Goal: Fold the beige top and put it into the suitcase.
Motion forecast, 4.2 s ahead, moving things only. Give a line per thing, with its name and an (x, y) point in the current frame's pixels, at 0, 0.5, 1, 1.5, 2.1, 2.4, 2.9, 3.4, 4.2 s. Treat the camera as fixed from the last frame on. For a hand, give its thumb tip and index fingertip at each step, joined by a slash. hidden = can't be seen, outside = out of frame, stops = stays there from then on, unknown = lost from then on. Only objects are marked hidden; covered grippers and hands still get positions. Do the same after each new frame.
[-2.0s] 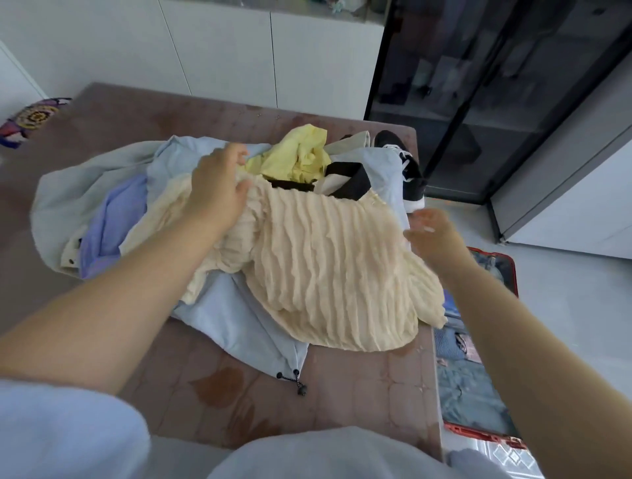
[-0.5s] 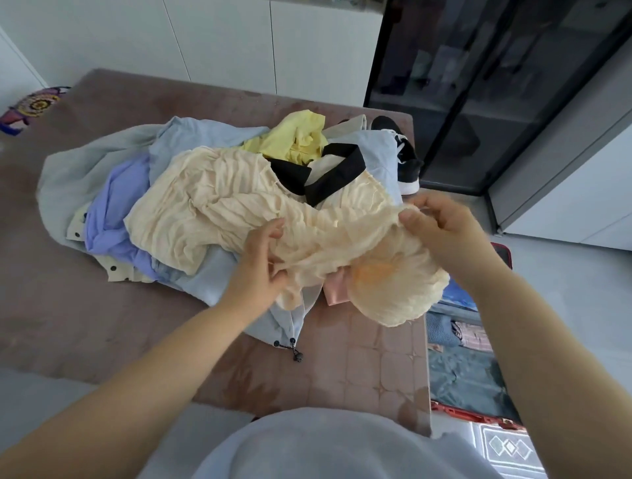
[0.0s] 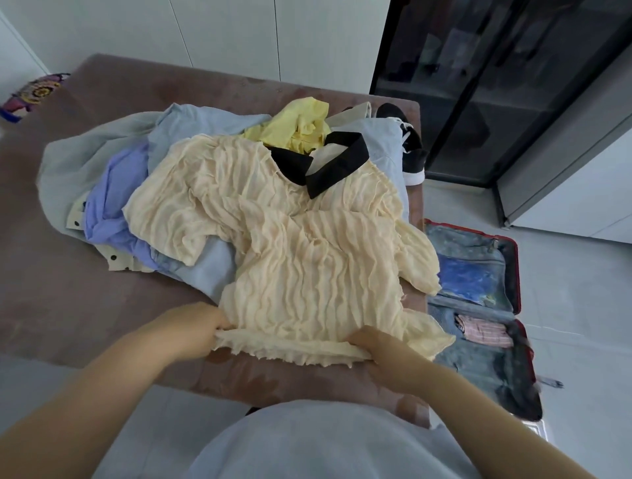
beige ruffled top with black collar: (308, 257) (308, 264) (311, 264) (314, 264) (320, 261) (301, 266) (306, 267) (310, 230) (317, 280)
left hand: (207, 334)/(211, 342) (245, 268)/(251, 254) (160, 200)/(134, 210) (234, 133)/(238, 135) (245, 157)/(241, 156) (212, 158)/(218, 144) (228, 125)/(218, 141) (200, 68)/(201, 62) (215, 317)/(249, 296)
right hand: (366, 363)/(341, 339) (427, 265)/(434, 263) (416, 265)/(429, 260) (457, 208)/(457, 205) (490, 143)/(482, 125) (293, 230)/(304, 200) (359, 189)/(376, 193) (389, 99)/(378, 91) (431, 296)/(411, 292)

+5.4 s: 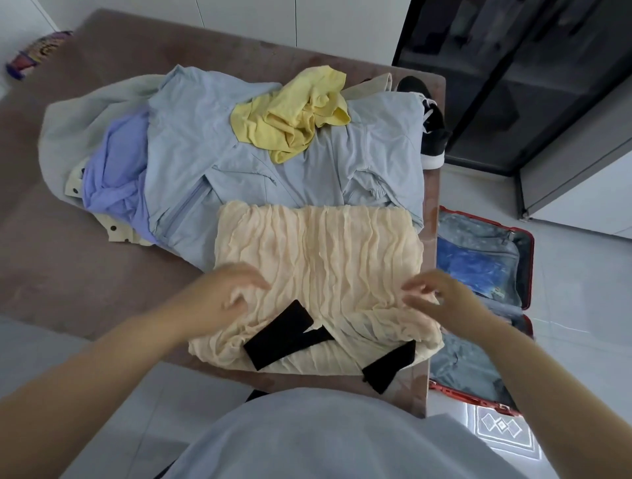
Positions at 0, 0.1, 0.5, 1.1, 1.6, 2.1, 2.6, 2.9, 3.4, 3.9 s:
beige ruffled top with black collar: (318, 281) (318, 281) (313, 278) (305, 248) (299, 250) (324, 244) (367, 250) (374, 251) stops
left hand: (244, 299)/(275, 291) (244, 235)/(255, 217) (235, 219)/(227, 202) (233, 182)/(227, 150) (205, 188)/(217, 152) (297, 130)/(310, 129) (346, 191)/(342, 161) (360, 175)/(340, 175) (329, 180)/(311, 164) (341, 181)/(335, 173)
right hand: (400, 301)/(400, 292) (403, 262)/(402, 249) (384, 234)/(394, 227) (201, 340)/(192, 307) (201, 309)/(207, 302) (354, 288)/(352, 285) (399, 289)/(408, 267) (438, 289)/(434, 298) (395, 279)/(390, 261) (372, 211)/(367, 148)

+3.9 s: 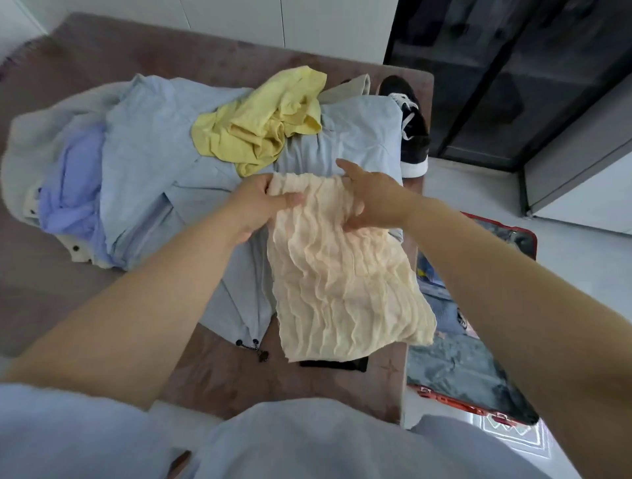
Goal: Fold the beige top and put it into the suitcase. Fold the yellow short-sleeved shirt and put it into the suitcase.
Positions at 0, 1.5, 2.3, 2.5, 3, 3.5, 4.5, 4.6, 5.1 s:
beige ruffled top with black collar: (341, 272) (317, 315) (569, 435) (582, 439) (465, 362) (432, 348) (427, 371) stops
left hand: (305, 198)/(301, 188) (284, 305)/(280, 303) (579, 419)/(537, 389) (576, 438)/(555, 407) (449, 363)/(446, 347) (421, 353)/(415, 339) (369, 388)/(359, 343) (334, 373)/(323, 330) (239, 245)/(222, 206)
right hand: (341, 229)/(337, 160) (346, 318)/(370, 317) (595, 443)/(589, 420) (621, 452)/(612, 431) (487, 367)/(492, 360) (449, 359)/(464, 350) (407, 393)/(406, 350) (392, 382)/(388, 338) (330, 254)/(333, 223)

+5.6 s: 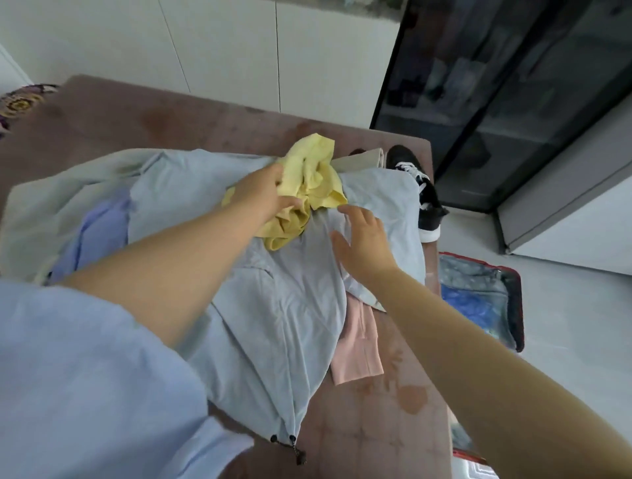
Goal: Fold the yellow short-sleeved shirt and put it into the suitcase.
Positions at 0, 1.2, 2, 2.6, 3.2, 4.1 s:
yellow short-sleeved shirt: (301, 188) (285, 285) (277, 280) (307, 289) (306, 291) (306, 276)
left hand: (297, 198)/(281, 170) (152, 139)/(167, 132) (263, 408)/(269, 355) (233, 289)/(231, 295) (220, 272)/(204, 255) (235, 242)/(214, 215)
right hand: (334, 231)/(339, 206) (526, 329)/(502, 324) (371, 347)/(367, 334) (371, 343)/(390, 303) (449, 370)/(406, 326) (374, 263)/(392, 252)

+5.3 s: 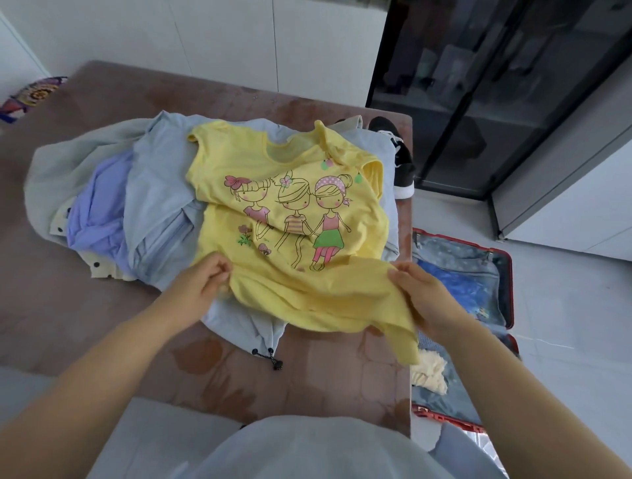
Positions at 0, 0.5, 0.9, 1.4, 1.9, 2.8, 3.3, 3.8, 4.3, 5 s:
yellow short-sleeved shirt: (296, 232) (293, 264) (288, 260) (284, 254) (290, 255) (294, 278) (293, 297) (293, 298) (286, 267) (275, 267)
left hand: (228, 274)/(234, 278) (211, 317)/(222, 304) (211, 319)/(213, 299) (225, 146)/(213, 120) (233, 135)/(221, 124) (192, 316)/(212, 292) (175, 364)/(203, 353) (229, 220)/(213, 200) (175, 197)/(171, 191) (178, 193)/(164, 193)
right hand: (386, 270)/(380, 269) (380, 336)/(392, 324) (363, 333)/(360, 330) (344, 176)/(354, 162) (366, 134)/(354, 136) (404, 316)/(403, 309) (415, 351)/(384, 347) (370, 231)/(372, 211) (384, 192)/(388, 192) (166, 357)/(177, 317)

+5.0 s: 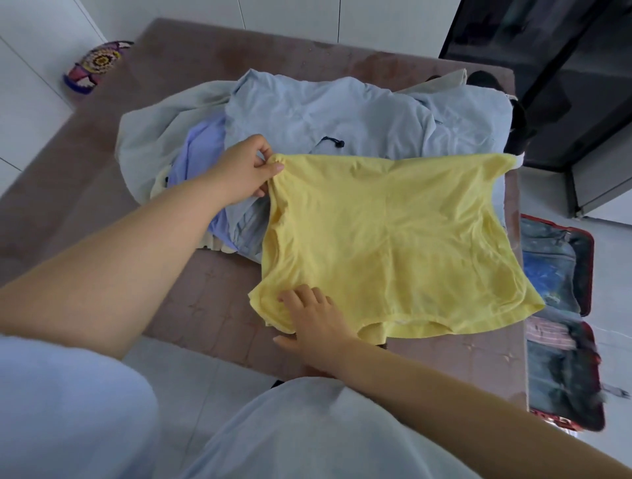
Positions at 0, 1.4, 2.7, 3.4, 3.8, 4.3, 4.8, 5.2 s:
yellow short-sleeved shirt: (385, 245) (457, 250) (460, 255) (455, 248) (448, 213) (452, 228) (435, 262) (437, 269)
left hand: (282, 162)/(270, 162) (449, 124)/(443, 126) (413, 183)/(423, 163) (406, 168)/(396, 165) (420, 117)/(408, 86) (431, 184)/(424, 182) (363, 199)/(373, 223) (388, 244)/(374, 221)
right hand: (274, 331)/(279, 291) (487, 293)/(499, 291) (475, 163)/(471, 164) (458, 178)/(455, 135) (480, 164)/(487, 155) (498, 171)/(482, 148) (493, 292)/(452, 269) (466, 323)/(451, 288)

